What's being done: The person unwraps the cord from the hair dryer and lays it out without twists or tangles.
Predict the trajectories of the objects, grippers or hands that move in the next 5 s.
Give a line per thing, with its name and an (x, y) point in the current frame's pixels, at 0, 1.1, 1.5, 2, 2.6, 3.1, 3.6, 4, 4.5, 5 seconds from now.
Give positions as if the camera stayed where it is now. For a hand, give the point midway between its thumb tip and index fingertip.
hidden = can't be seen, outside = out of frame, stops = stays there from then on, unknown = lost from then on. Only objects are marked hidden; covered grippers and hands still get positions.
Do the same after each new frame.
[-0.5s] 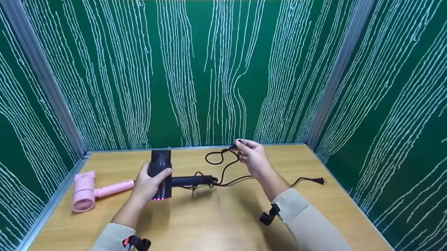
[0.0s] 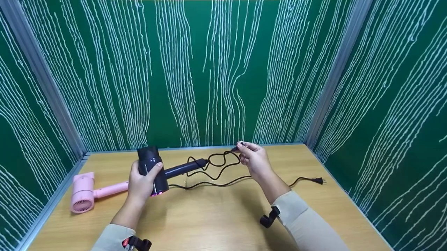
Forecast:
black hair dryer with cord: (156, 176) (157, 171) (163, 175) (168, 188) (158, 186) (130, 185) (73, 196) (57, 208) (56, 217) (57, 217)
left hand: (161, 158) (161, 153) (167, 157) (184, 170) (176, 170) (146, 166) (79, 178) (57, 194) unknown
right hand: (246, 144) (244, 155) (242, 156) (244, 154) (259, 142) (277, 141) (299, 145) (313, 147) (342, 151) (357, 167)

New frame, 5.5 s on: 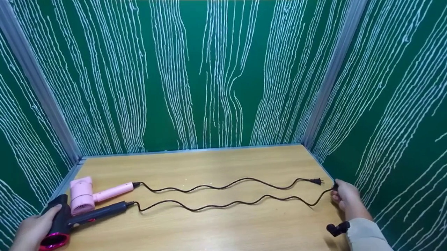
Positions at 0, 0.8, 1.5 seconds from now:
black hair dryer with cord: (60, 222) (66, 219) (81, 218)
left hand: (55, 212) (61, 206) unknown
right hand: (345, 180) (336, 179) unknown

